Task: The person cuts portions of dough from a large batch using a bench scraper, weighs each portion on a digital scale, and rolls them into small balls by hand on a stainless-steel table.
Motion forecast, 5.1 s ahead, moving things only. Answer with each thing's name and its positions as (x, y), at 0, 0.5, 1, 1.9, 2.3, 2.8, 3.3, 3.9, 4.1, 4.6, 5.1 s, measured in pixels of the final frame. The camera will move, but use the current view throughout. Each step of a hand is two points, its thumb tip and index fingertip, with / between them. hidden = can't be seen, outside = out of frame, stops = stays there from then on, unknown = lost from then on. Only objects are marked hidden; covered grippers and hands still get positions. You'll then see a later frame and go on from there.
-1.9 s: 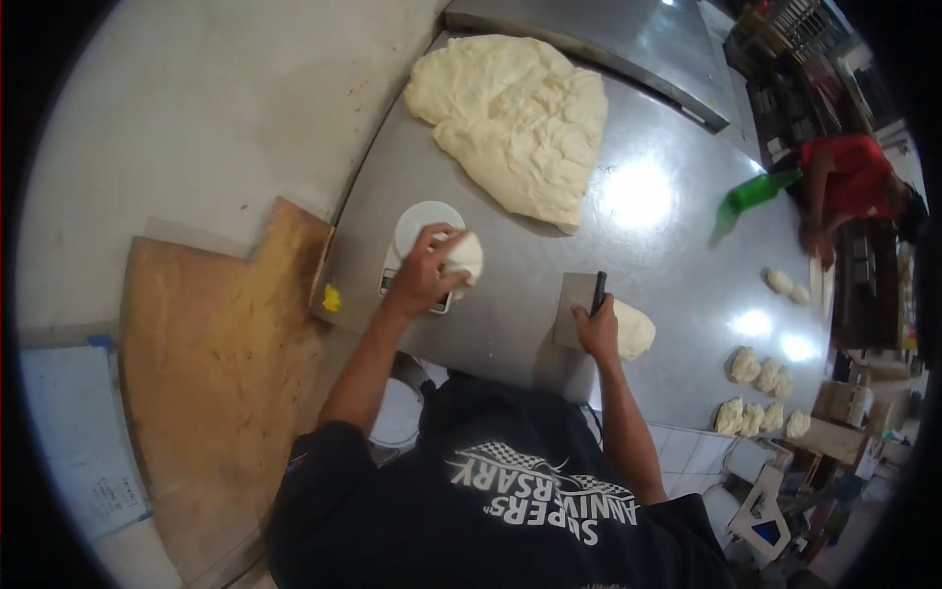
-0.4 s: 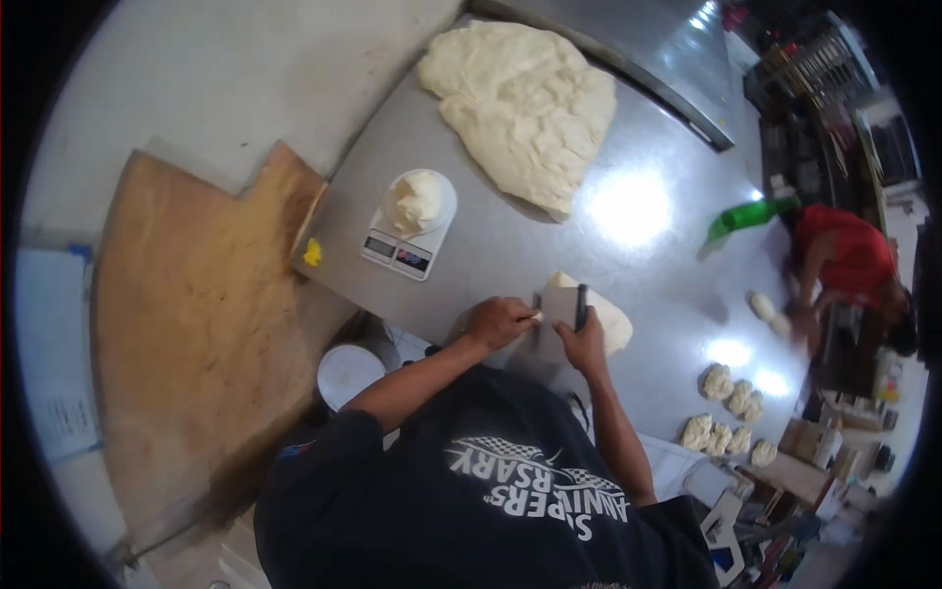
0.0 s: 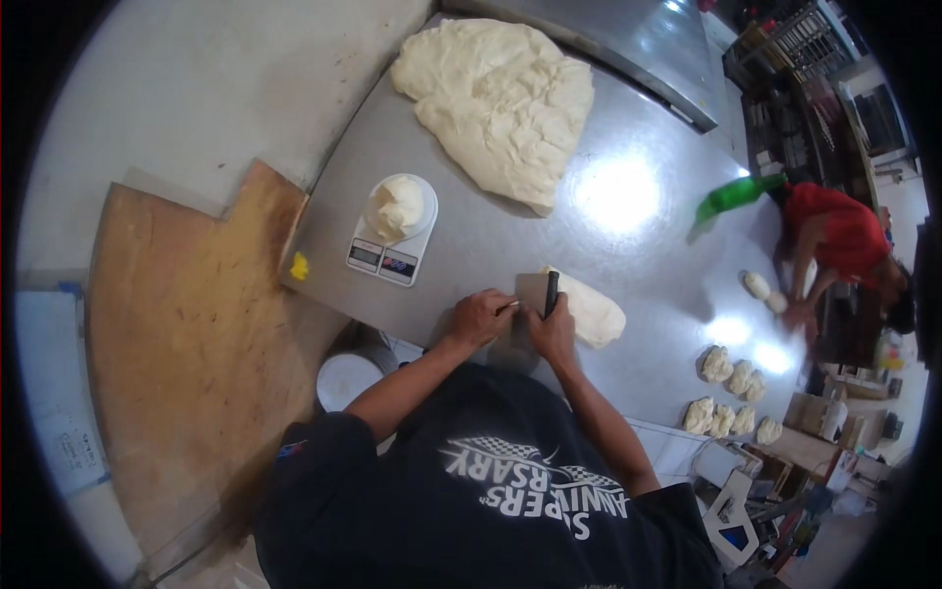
metal bench scraper with black handle: (542, 299) (543, 310) (565, 313) (561, 320) (556, 326) (580, 350) (642, 440) (637, 451) (643, 415) (592, 310) (571, 292)
round dough portion: (396, 206) (396, 206) (396, 206) (396, 206) (403, 207) (463, 197) (808, 377) (765, 407) stops
left hand: (514, 307)/(513, 298) (409, 220)/(402, 200) (529, 319)/(537, 305) (401, 223)/(376, 164) (404, 237)/(411, 191) (467, 206)/(480, 182) (829, 402)/(845, 403) (697, 405)/(716, 394) (611, 373)/(632, 346) (548, 335)/(570, 284) (538, 320)/(551, 285)
right hand: (528, 307)/(551, 303) (536, 305)/(548, 302) (559, 310)/(569, 303) (556, 318)/(568, 315) (553, 323)/(565, 319) (580, 347)/(589, 349) (643, 439)/(643, 442) (642, 450)/(639, 453) (641, 418)/(644, 417) (585, 321)/(602, 315) (563, 303)/(585, 302)

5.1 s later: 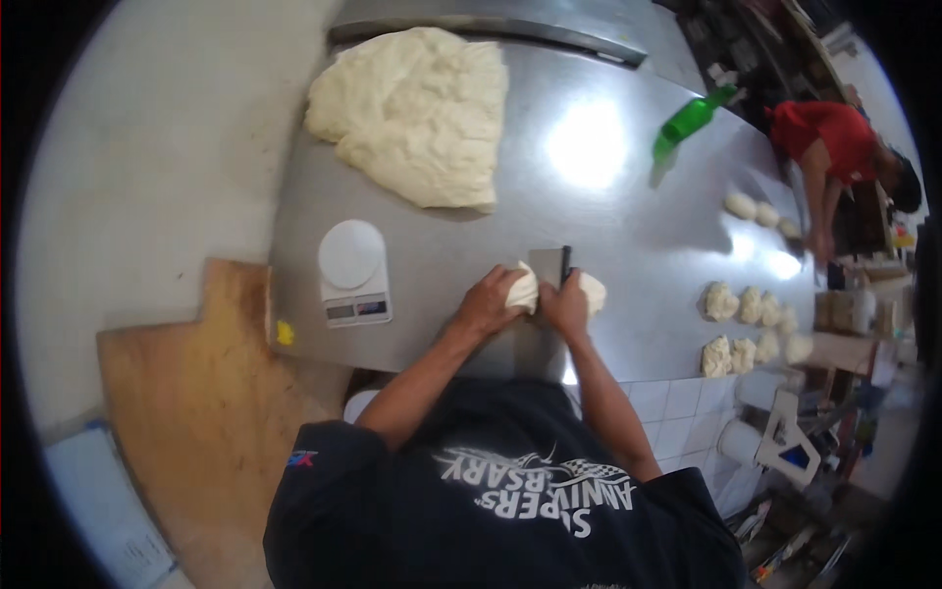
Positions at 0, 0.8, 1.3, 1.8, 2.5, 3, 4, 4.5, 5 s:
metal bench scraper with black handle: (551, 271) (614, 288) (554, 272) (515, 292) (477, 295) (471, 312) (648, 370) (685, 459) (681, 411)
round dough portion: (520, 289) (361, 235) (356, 249) (356, 249) (356, 249) (357, 240) (613, 207) (860, 318) (804, 316)
small chunk of dough: (589, 293) (589, 293) (589, 293) (475, 288) (496, 291) stops
left hand: (523, 310)/(524, 272) (361, 257)/(360, 216) (512, 318)/(503, 289) (476, 313)/(469, 299) (454, 313)/(453, 306) (366, 263)/(353, 235) (655, 234)/(655, 200) (866, 360)/(881, 339) (699, 361)/(712, 348)
right hand: (545, 284)/(568, 276) (612, 275)/(614, 278) (543, 261)/(537, 265) (513, 292)/(524, 285) (467, 312)/(488, 299) (464, 308)/(477, 300) (657, 368)/(652, 366) (695, 446)/(690, 448) (687, 406)/(685, 406)

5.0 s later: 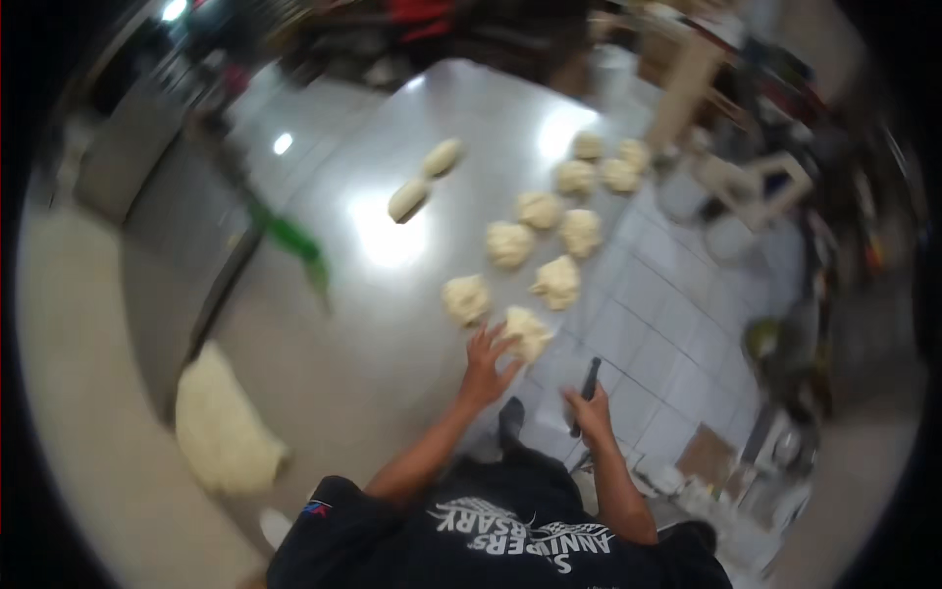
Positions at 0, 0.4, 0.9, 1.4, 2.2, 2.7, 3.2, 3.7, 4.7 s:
metal bench scraper with black handle: (568, 395) (443, 389) (349, 457) (336, 482) (335, 453) (227, 391) (204, 346) (218, 341) (222, 355)
small chunk of dough: (330, 490) (331, 488) (330, 492) (265, 530) stops
left hand: (520, 355)/(517, 331) (348, 480)/(318, 473) (363, 490)/(323, 472) (273, 520)/(261, 516) (226, 526)/(220, 520) (196, 424)/(189, 412) (215, 371)/(206, 353) (206, 394)/(201, 383) (222, 404)/(211, 391)
right hand: (564, 389)/(573, 382) (440, 392)/(442, 374) (350, 470)/(354, 453) (326, 484)/(334, 472) (328, 458)/(334, 444) (223, 397)/(229, 377) (202, 357)/(207, 338) (214, 344)/(216, 325) (223, 362)/(222, 345)

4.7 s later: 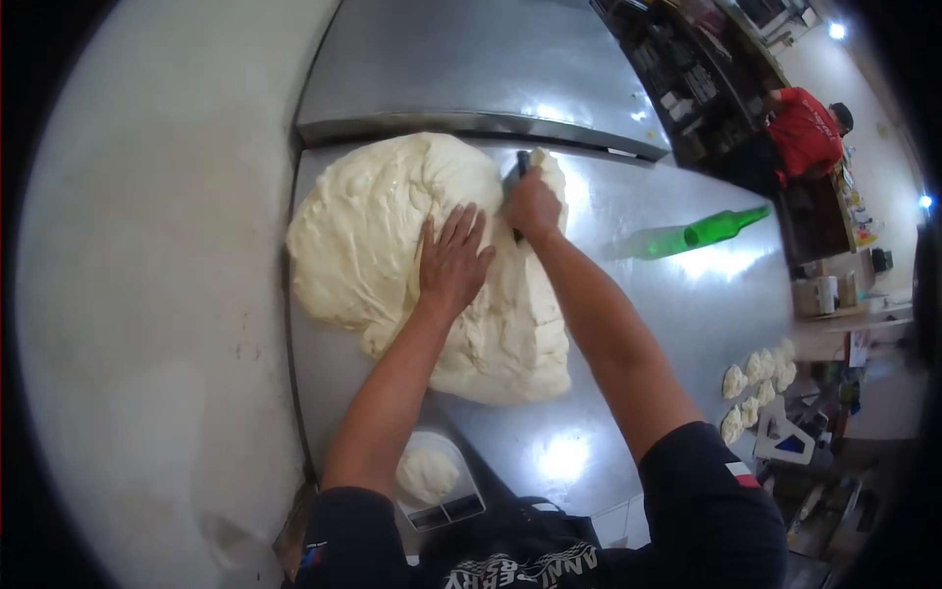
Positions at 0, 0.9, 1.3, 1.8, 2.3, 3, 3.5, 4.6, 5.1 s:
metal bench scraper with black handle: (518, 186) (523, 214) (562, 276) (538, 258) (539, 327) (578, 344) (547, 328) (514, 149) (563, 287)
long strip of dough: (546, 265) (548, 263) (553, 250) (560, 254) (561, 264) (565, 265) (572, 259) (569, 262) (602, 326)
left hand: (493, 244)/(482, 208) (501, 281)/(493, 244) (498, 295)/(484, 256) (492, 318)/(488, 280) (492, 325)/(481, 286) (481, 330)/(470, 293) (487, 337)/(467, 301) (585, 372)/(567, 329) (578, 378)/(556, 349)
right hand: (513, 192)/(532, 179) (519, 231)/(539, 215) (562, 276)/(583, 261) (532, 268)/(554, 254) (527, 341)/(550, 329) (578, 346)/(599, 334) (556, 337)/(568, 319) (530, 168)/(525, 150) (590, 308)/(571, 299)

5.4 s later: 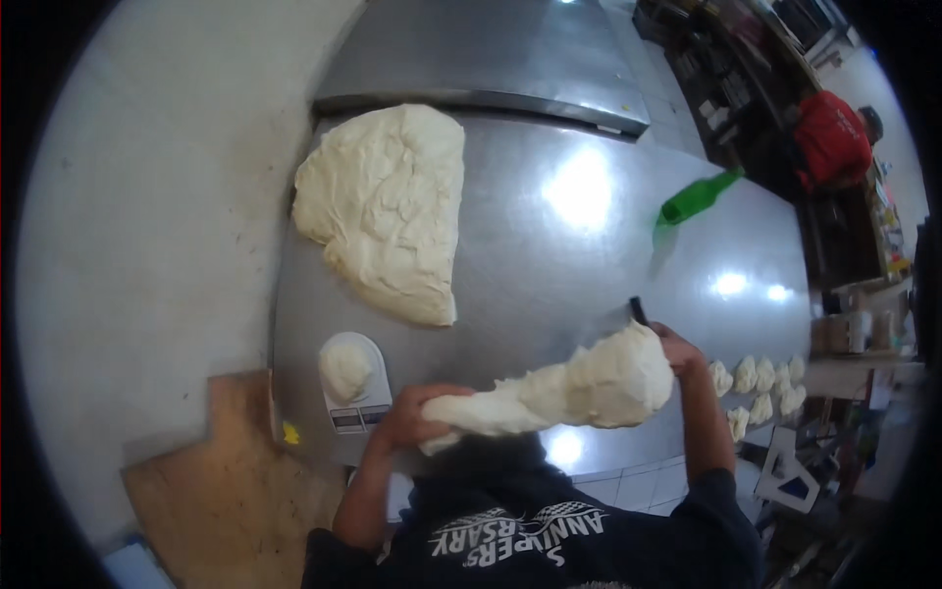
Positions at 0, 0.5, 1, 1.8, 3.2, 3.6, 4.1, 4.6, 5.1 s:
metal bench scraper with black handle: (623, 318) (701, 294) (554, 223) (542, 369) (446, 442) (465, 439) (438, 428) (371, 378) (375, 346)
long strip of dough: (559, 392) (562, 416) (549, 416) (541, 413) (567, 400) stops
left hand: (448, 435)/(466, 398) (455, 445)/(447, 414) (456, 453)/(437, 421) (439, 440)/(426, 406) (369, 402)/(364, 384) (434, 428)/(426, 408) (349, 382)/(334, 365) (345, 373)/(342, 361) (368, 421)/(370, 410)
right hand: (633, 346)/(622, 339) (694, 303)/(707, 297) (548, 220)/(567, 207) (530, 365)/(538, 356) (437, 439)/(447, 422) (459, 437)/(470, 420) (432, 430)/(449, 417) (371, 380)/(388, 364) (376, 361)/(392, 344)

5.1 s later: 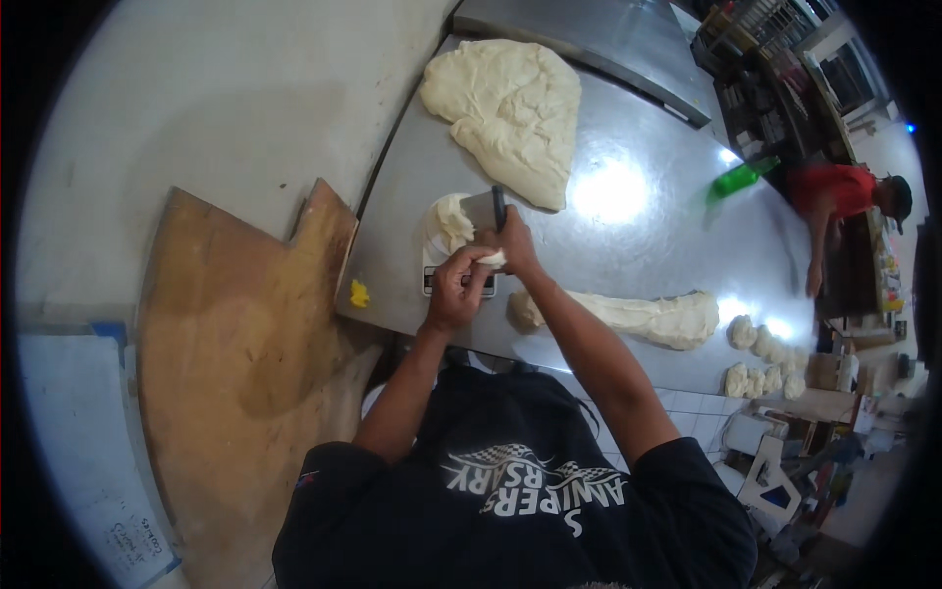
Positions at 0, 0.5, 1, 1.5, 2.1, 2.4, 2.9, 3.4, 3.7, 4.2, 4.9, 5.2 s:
metal bench scraper with black handle: (484, 216) (561, 253) (550, 317) (546, 313) (631, 348) (678, 374) (702, 428) (675, 358) (612, 316) (568, 292) (568, 305) (581, 303)
small chunk of dough: (452, 222) (452, 222) (452, 222) (469, 221) (432, 179) (669, 218) (752, 331) (741, 333) stops
round dough portion: hidden hidden hidden hidden hidden hidden hidden hidden (560, 308) (541, 309) (485, 224) (469, 221)
left hand: (487, 267)/(490, 257) (533, 314)/(530, 298) (525, 313)/(525, 301) (481, 246)/(474, 206) (426, 156)/(438, 155) (683, 220)/(682, 193) (761, 357)/(749, 334) (607, 316)/(603, 279) (565, 343)/(557, 285) (540, 325)/(552, 289) (489, 233)/(489, 202) (540, 294)/(544, 267)
right hand: (483, 231)/(501, 219) (558, 244)/(567, 240) (549, 313)/(559, 304) (547, 314)/(562, 310) (638, 345)/(644, 342) (684, 373)/(682, 374) (705, 418)/(703, 422) (675, 357)/(677, 352) (611, 317)/(621, 307) (565, 305)/(579, 295) (566, 301)/(583, 295) (583, 296)/(584, 293)

